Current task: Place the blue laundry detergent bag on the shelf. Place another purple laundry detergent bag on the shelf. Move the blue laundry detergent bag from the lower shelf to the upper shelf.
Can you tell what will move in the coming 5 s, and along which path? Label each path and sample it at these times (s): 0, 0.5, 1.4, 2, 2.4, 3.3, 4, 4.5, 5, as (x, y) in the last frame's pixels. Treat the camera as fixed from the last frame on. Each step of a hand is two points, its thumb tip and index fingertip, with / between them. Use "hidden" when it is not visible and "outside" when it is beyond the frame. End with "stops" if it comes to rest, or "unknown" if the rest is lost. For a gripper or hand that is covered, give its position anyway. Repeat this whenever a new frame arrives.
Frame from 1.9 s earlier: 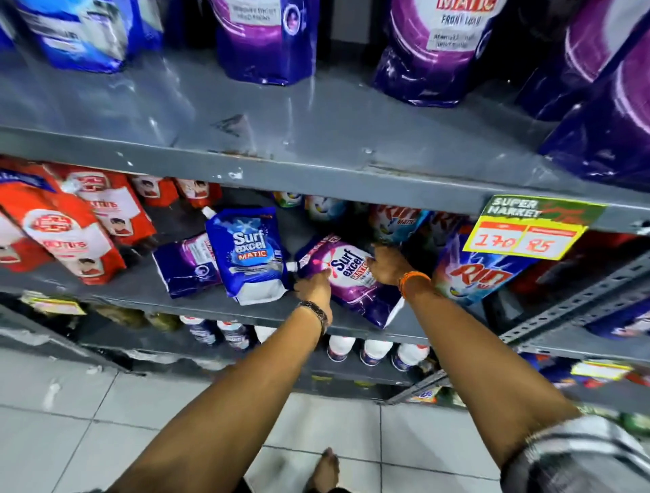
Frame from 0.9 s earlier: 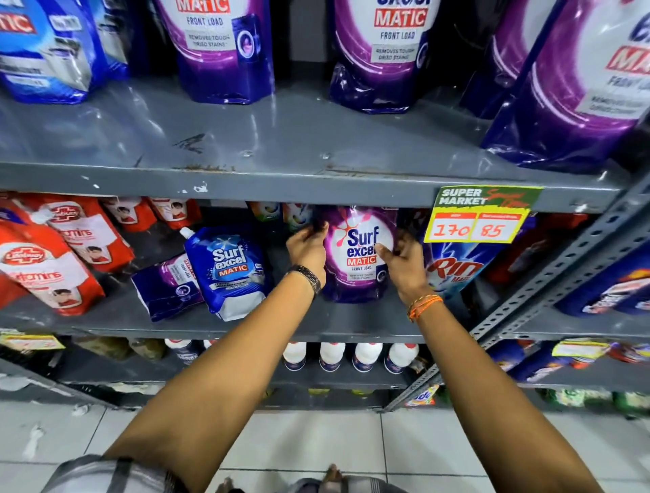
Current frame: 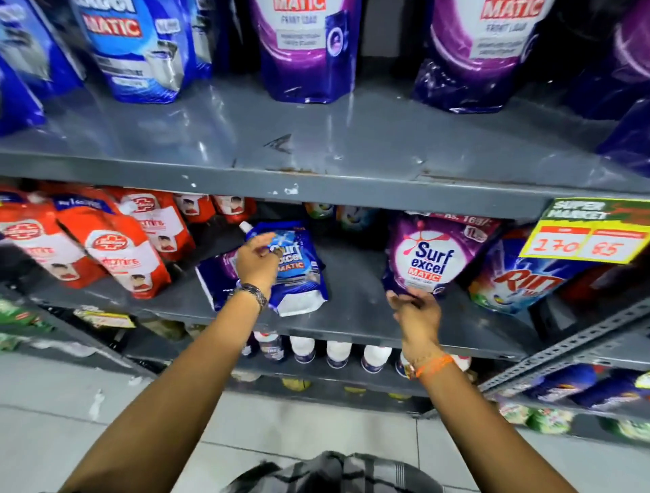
blue Surf Excel detergent pouch: (287, 266) (290, 265) (333, 243) stops
purple Surf Excel detergent pouch: (218, 278) (218, 278) (218, 278) (256, 270) (241, 282) (213, 234) (214, 218) stops
left hand: (279, 252)/(274, 239) (266, 252)/(257, 252) (307, 236)/(296, 219) (255, 257)/(247, 240) (232, 288)/(224, 267) (226, 257)/(202, 221) (227, 278)/(193, 250) (377, 316)/(368, 272) (408, 299)/(381, 250)
right hand: (391, 300)/(406, 289) (296, 280)/(309, 276) (337, 271)/(358, 251) (324, 294)/(349, 284) (254, 286)/(265, 281) (250, 234)/(263, 201) (275, 270)/(282, 242) (425, 312)/(450, 284) (426, 295)/(444, 263)

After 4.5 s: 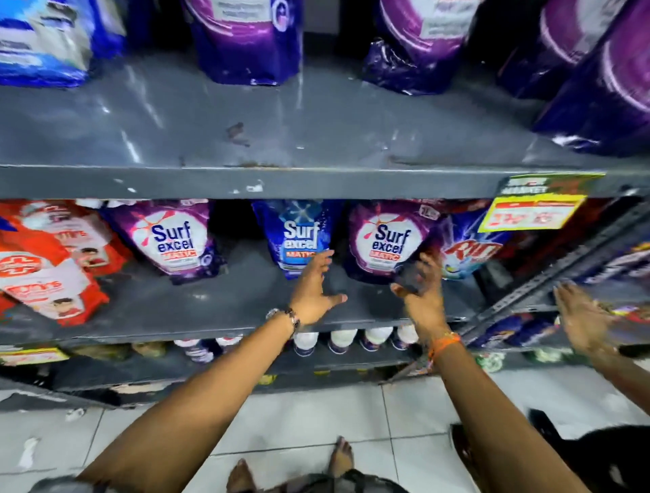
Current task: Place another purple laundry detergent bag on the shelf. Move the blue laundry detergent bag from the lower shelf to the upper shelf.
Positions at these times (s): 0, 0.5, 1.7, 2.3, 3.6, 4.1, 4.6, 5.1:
purple Surf Excel detergent pouch: (388, 240) (390, 243) (155, 277) (146, 277) stops
blue Surf Excel detergent pouch: (298, 236) (298, 236) (298, 236) (298, 236) (116, 304) outside outside outside
left hand: (348, 302)/(333, 259) (373, 280)/(341, 235) (177, 322)/(132, 278) (295, 303)/(260, 255) (164, 408)/(109, 296) outside outside outside
right hand: (391, 291)/(411, 261) (390, 274)/(402, 242) (172, 307)/(191, 262) (315, 239)/(342, 211) (179, 266)/(179, 226) outside outside outside

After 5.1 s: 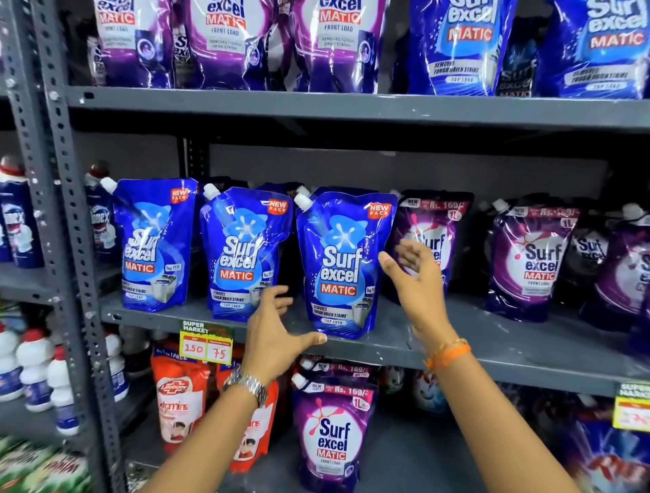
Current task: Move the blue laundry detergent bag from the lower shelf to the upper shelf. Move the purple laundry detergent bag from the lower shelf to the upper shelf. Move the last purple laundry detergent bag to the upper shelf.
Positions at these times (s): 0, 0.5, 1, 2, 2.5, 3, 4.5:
purple Surf Excel detergent pouch: (331, 433) (331, 433) (332, 429) (398, 434) (470, 276) (456, 274) (467, 273)
purple Surf Excel detergent pouch: (337, 369) (337, 369) (337, 369) (337, 369) (337, 369) (337, 369) (336, 398)
left hand: (329, 339)/(290, 290) (311, 457)/(293, 430) (336, 479)/(307, 434) outside/(369, 447) (484, 341)/(432, 296) (464, 327)/(421, 289) (341, 439)/(307, 404)
right hand: (381, 255)/(399, 242) (386, 407)/(391, 397) (365, 430)/(361, 428) (455, 418)/(440, 422) (522, 257)/(514, 274) (499, 259)/(499, 271) (365, 387)/(364, 379)

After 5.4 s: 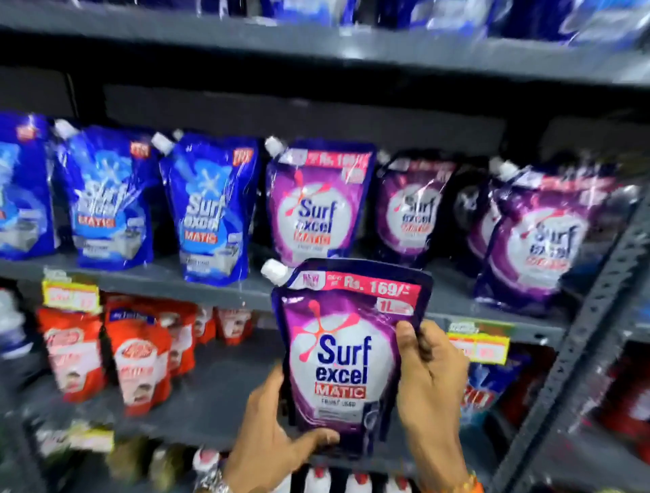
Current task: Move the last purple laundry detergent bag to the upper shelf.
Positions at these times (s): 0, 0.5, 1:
purple Surf Excel detergent pouch: (345, 356) (447, 227) (437, 228)
left hand: (340, 436)/(307, 350) (437, 295)/(400, 248) (428, 288)/(392, 250)
right hand: (404, 322)/(391, 341) (493, 189)/(484, 216) (477, 198)/(479, 205)

